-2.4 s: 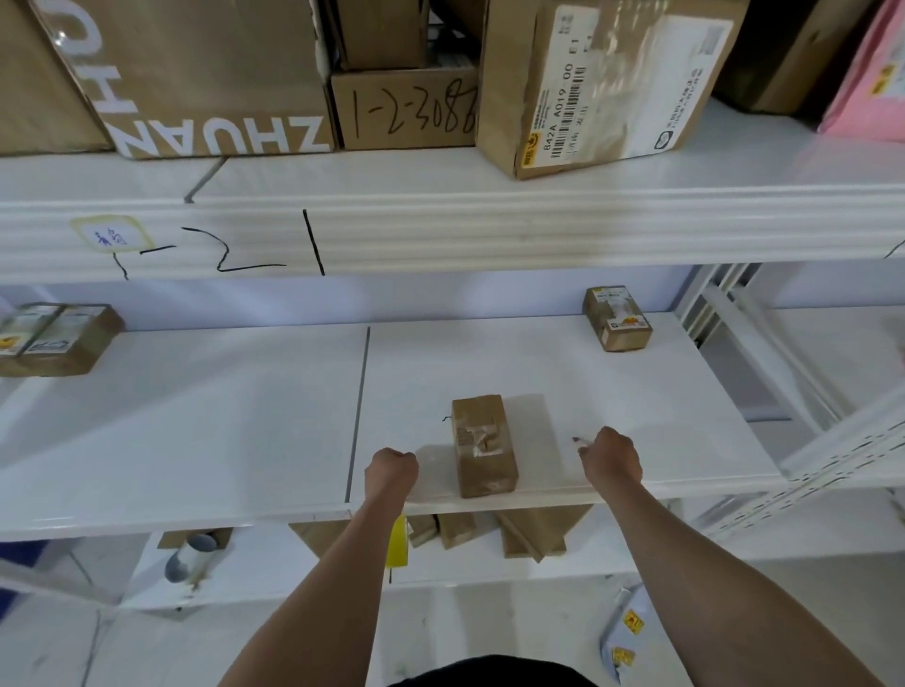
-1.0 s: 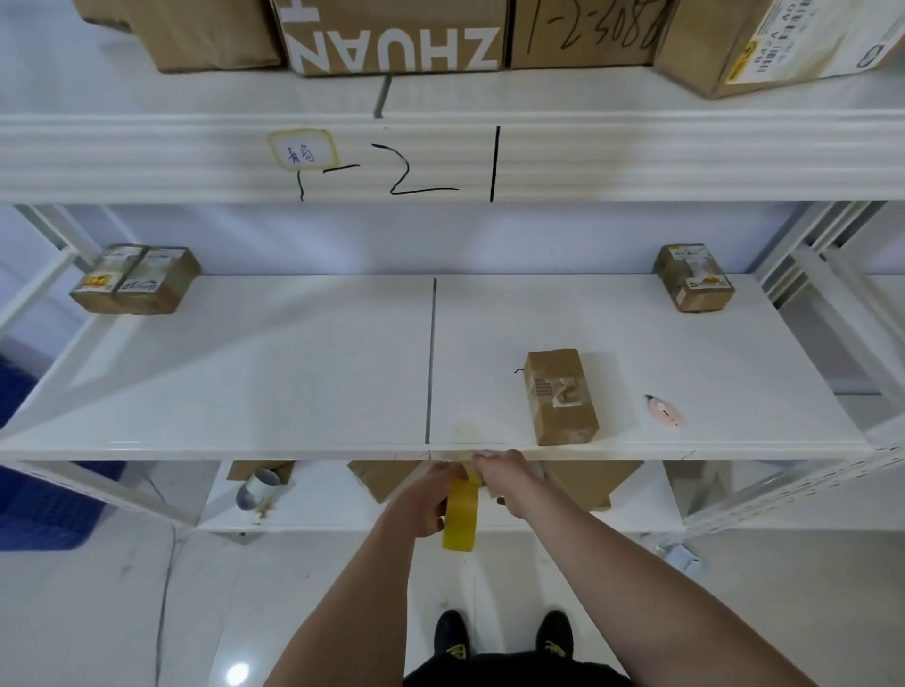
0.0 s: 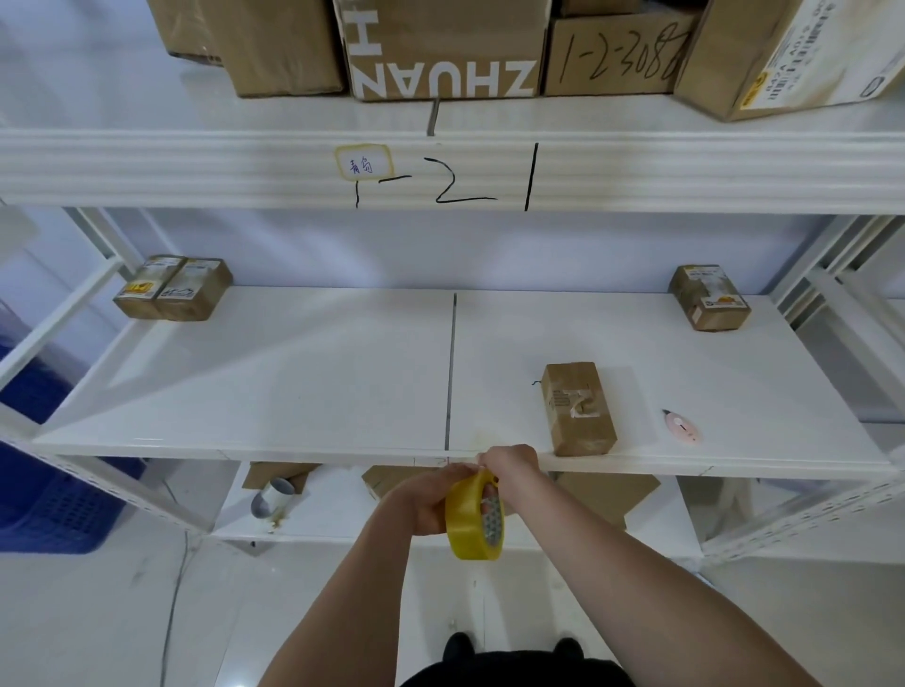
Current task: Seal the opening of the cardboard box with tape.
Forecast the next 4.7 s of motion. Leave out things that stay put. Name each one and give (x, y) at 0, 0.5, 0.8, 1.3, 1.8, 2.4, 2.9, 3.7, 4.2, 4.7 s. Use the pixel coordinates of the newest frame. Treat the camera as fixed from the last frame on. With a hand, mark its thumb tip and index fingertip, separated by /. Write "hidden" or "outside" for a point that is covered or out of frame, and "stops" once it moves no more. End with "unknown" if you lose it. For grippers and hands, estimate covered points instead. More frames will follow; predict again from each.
yellow tape roll: (474, 516) (478, 507) (472, 503) (464, 517) (456, 519) (455, 448) (505, 395) (508, 395) (508, 404) (501, 414)
left hand: (486, 473)/(494, 486) (480, 465)/(490, 481) (471, 460)/(480, 475) (469, 470)/(481, 490) (467, 473)/(475, 493) (486, 411)/(484, 419) (544, 370)/(540, 369) (542, 374)/(505, 378) (553, 378)/(508, 377) (547, 388)/(497, 386)
right hand: (477, 464)/(485, 468) (483, 450)/(489, 454) (475, 447)/(481, 450) (482, 436)/(489, 453) (479, 429)/(475, 422) (511, 390)/(514, 391) (578, 372)/(578, 377) (608, 377)/(610, 381) (626, 382)/(627, 390) (620, 397)/(621, 404)

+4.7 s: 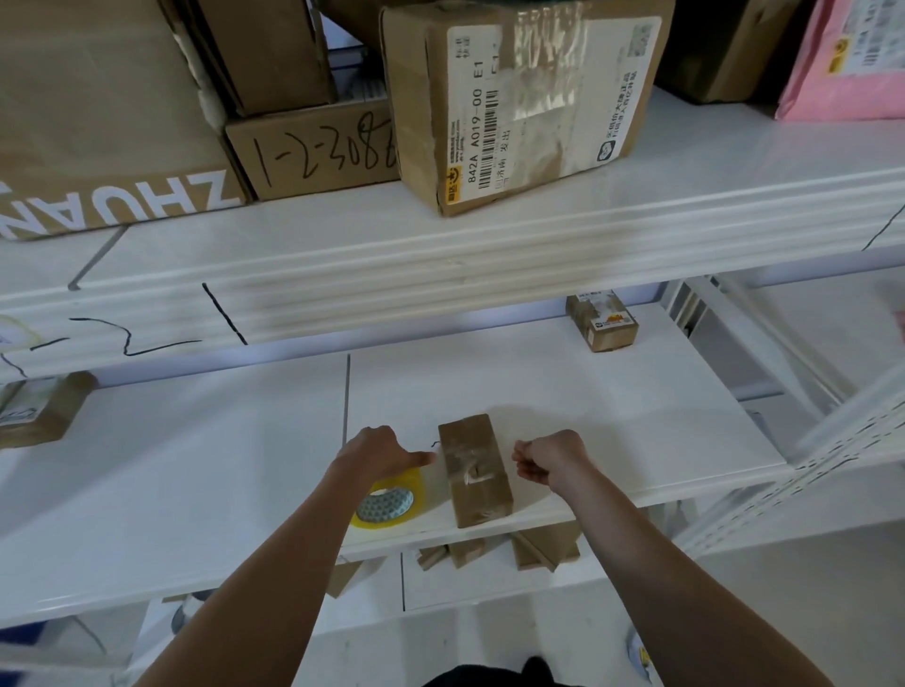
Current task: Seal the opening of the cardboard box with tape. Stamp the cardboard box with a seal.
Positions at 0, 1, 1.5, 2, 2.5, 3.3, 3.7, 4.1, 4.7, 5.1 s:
yellow tape roll: (387, 499) (391, 501) (392, 498) (392, 496) (392, 496) (364, 495) stops
small pink box cutter: (584, 466) (584, 466) (584, 466) (584, 466) (584, 466) (584, 466) (584, 466) (584, 466) (496, 445) (430, 430)
left hand: (438, 455)/(388, 460) (453, 459)/(400, 463) (451, 461)/(402, 462) (449, 459)/(401, 462) (451, 462)/(402, 460) (409, 475)/(369, 472) (410, 466)/(368, 473) (408, 456)/(369, 468) (408, 457)/(373, 461) (404, 456)/(372, 461)
right hand: (516, 449)/(517, 458) (531, 457)/(531, 467) (524, 466)/(522, 473) (520, 448)/(521, 457) (484, 458)/(496, 461) (462, 462)/(500, 466) (464, 460)/(502, 467) (466, 449)/(493, 473) (575, 457)/(592, 452) (431, 422)/(431, 426)

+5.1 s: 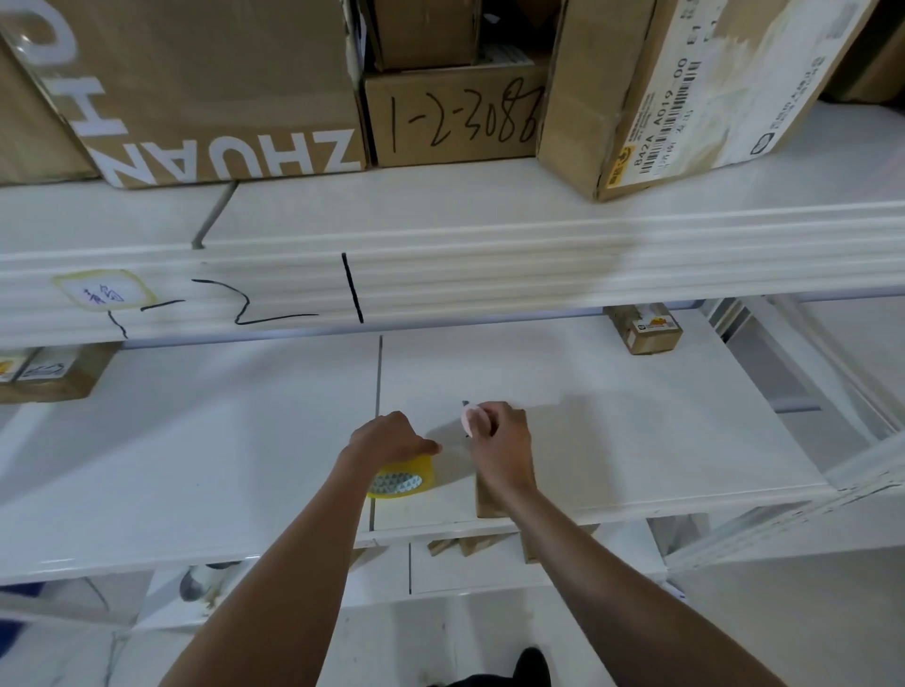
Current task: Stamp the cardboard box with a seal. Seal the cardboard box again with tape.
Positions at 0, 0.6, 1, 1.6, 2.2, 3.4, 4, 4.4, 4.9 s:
yellow tape roll: (400, 475) (391, 474) (392, 475) (395, 473) (396, 473) (364, 502) (416, 503) (421, 507) (414, 522)
small pink box cutter: (475, 421) (475, 450) (471, 453) (469, 454) (482, 444) (481, 436) (555, 461) (557, 465) (559, 470)
left hand: (440, 444)/(406, 446) (438, 445)/(403, 448) (438, 446)/(403, 449) (437, 444)/(407, 451) (439, 449)/(437, 441) (402, 459)/(404, 462) (418, 446)/(422, 449) (423, 453)/(426, 454) (424, 489)/(424, 474)
right hand: (476, 413)/(475, 417) (466, 450)/(462, 460) (465, 456)/(466, 468) (464, 460)/(464, 470) (475, 444)/(470, 441) (480, 436)/(476, 438) (549, 450)/(550, 467) (522, 426)/(538, 426) (421, 457)/(422, 464)

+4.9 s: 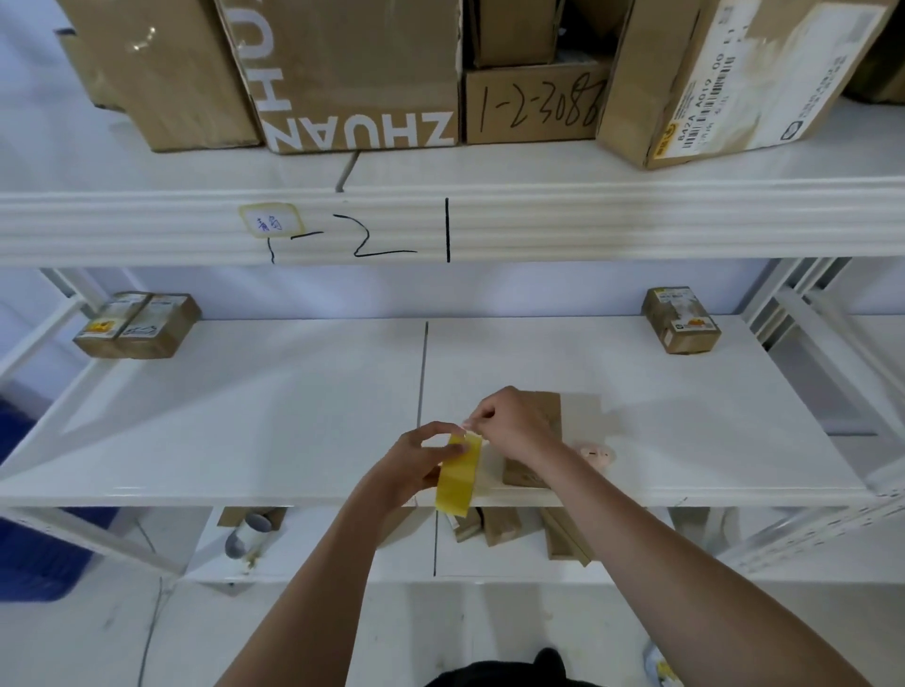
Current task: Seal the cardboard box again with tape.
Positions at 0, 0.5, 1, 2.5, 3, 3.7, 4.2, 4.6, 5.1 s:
yellow tape roll: (458, 473) (441, 521) (430, 546) (428, 540) (439, 525) stops
left hand: (467, 449)/(467, 437) (457, 506)/(451, 477) (445, 514)/(432, 498) (445, 515)/(431, 530) (430, 499)/(416, 527) (513, 417)/(502, 435) (500, 426)/(496, 433) (500, 425)/(497, 433) (487, 416)/(502, 445)
right hand: (465, 421)/(466, 428) (451, 448)/(454, 462) (442, 466)/(448, 479) (460, 463)/(447, 459) (446, 432)/(455, 437) (532, 432)/(569, 413) (525, 435)/(562, 426) (527, 434)/(559, 428) (539, 437)/(556, 442)

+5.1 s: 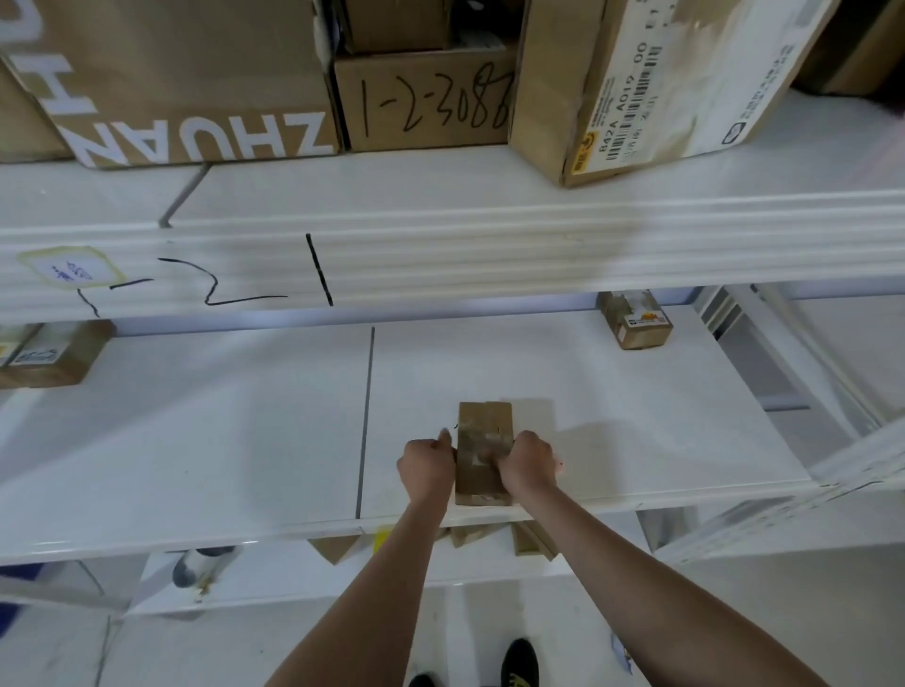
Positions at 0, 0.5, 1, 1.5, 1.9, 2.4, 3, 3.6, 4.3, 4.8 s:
small brown cardboard box: (484, 452) (476, 426) (476, 412) (479, 419) (469, 409) (474, 428) (490, 420) (480, 429) (487, 458) (493, 454)
left hand: (436, 432)/(452, 462) (455, 417)/(467, 439) (456, 386)/(463, 405) (457, 390)/(462, 410) (489, 402)/(457, 391) (470, 404)/(477, 415) (492, 401)/(479, 400) (467, 398)/(481, 427) (464, 444)/(459, 432) (470, 452)/(458, 437)
right hand: (491, 450)/(507, 457) (480, 419)/(500, 408) (483, 383)/(488, 399) (484, 391)/(492, 410) (519, 386)/(506, 404) (479, 405)/(483, 410) (504, 391)/(512, 403) (498, 392)/(492, 393) (508, 424)/(517, 441) (551, 460)/(562, 450)

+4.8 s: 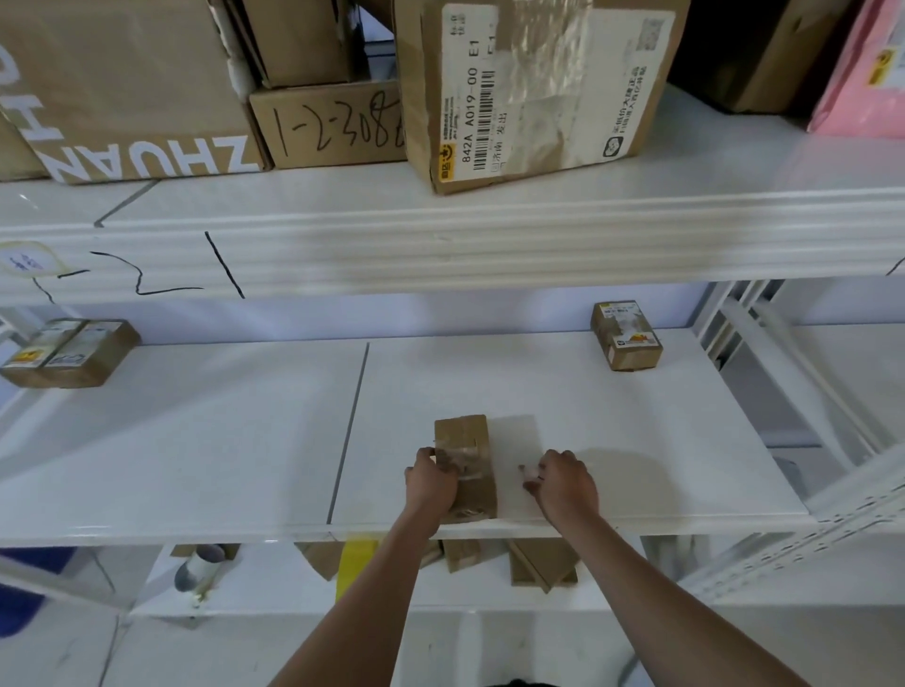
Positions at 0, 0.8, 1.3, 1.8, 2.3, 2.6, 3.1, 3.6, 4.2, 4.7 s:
yellow tape roll: (355, 565) (355, 565) (334, 592) (312, 603) (307, 597) (282, 604) (241, 571) (317, 515) (350, 482) (362, 465)
small pink box cutter: (532, 476) (551, 479) (551, 479) (551, 479) (551, 479) (551, 479) (551, 479) hidden hidden hidden
left hand: (444, 464)/(435, 450) (321, 492)/(321, 510) (366, 561)/(354, 553) (359, 545)/(369, 557) (351, 544)/(361, 563) (331, 528)/(345, 558) (324, 509)/(333, 514) (366, 483)/(358, 491) (395, 451)/(378, 461) (407, 440)/(385, 447)
right hand: (525, 477)/(539, 469) (486, 490)/(491, 502) (390, 532)/(391, 553) (350, 527)/(363, 541) (358, 522)/(363, 521) (329, 515)/(327, 528) (342, 497)/(346, 502) (426, 457)/(422, 460) (458, 450)/(452, 451) (460, 436)/(463, 440)

